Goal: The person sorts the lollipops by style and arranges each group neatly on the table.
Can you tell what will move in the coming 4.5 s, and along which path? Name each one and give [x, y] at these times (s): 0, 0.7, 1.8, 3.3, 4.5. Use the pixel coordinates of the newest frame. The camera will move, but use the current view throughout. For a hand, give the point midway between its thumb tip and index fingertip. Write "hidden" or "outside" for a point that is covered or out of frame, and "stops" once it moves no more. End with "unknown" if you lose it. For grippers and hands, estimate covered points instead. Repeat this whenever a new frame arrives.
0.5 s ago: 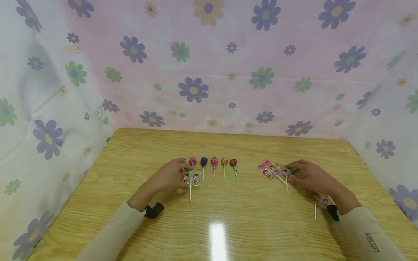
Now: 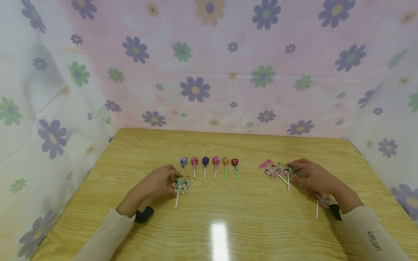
flat lollipop in green wrapper: [287, 173] [288, 172] [294, 168] [263, 175] [242, 177]
right hand: [293, 173] [293, 174] [298, 169] [267, 176] [247, 178]

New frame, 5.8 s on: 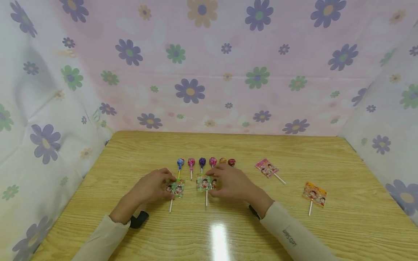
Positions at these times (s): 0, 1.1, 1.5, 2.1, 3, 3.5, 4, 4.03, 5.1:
flat lollipop in green wrapper: [207, 185] [196, 191] stops
right hand: [211, 185] [199, 191] [198, 192] [202, 191] [245, 179] [278, 177] [309, 191] [310, 192] [318, 196]

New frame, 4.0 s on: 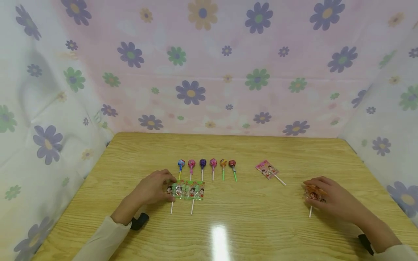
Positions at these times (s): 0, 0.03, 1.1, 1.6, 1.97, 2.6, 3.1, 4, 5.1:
flat lollipop in orange wrapper: [315, 194] [315, 194] [315, 195] [314, 194] [312, 193] [308, 191] [302, 188] [286, 185] [268, 182]
right hand: [309, 193] [310, 193] [318, 198] [317, 196] [316, 195] [311, 193] [305, 191] [290, 187] [272, 183]

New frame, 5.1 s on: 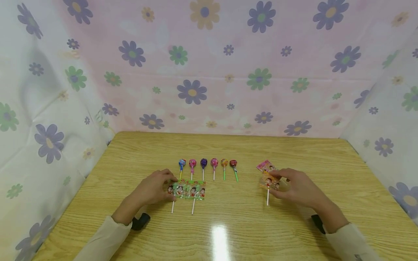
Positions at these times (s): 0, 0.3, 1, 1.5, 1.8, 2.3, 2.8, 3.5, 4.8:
flat lollipop in orange wrapper: [270, 183] [265, 182] [255, 181] [247, 182] [243, 182] [234, 184] [224, 187] [216, 190] [215, 191]
right hand: [273, 184] [269, 183] [259, 184] [251, 184] [247, 183] [237, 185] [227, 187] [219, 191] [246, 181]

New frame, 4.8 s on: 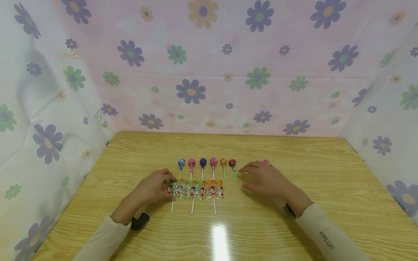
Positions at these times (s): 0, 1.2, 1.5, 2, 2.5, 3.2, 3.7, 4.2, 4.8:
flat lollipop in pink wrapper: [266, 162] [267, 168] [267, 168] [268, 169] [268, 167] [269, 167] [268, 167] [264, 169] [261, 170]
right hand: [245, 180] [273, 170] [272, 170] [273, 170] [274, 169] [274, 168] [273, 168] [270, 170] [266, 172]

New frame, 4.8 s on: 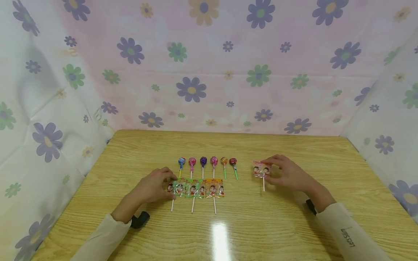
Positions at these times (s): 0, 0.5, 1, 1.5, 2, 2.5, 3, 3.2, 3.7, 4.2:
flat lollipop in pink wrapper: [262, 170] [258, 171] [253, 172] [247, 174] [241, 177] [236, 181] [234, 186] [233, 187] stops
right hand: [267, 171] [262, 173] [257, 174] [251, 175] [245, 178] [240, 181] [238, 186] [237, 187] [237, 189] [238, 191]

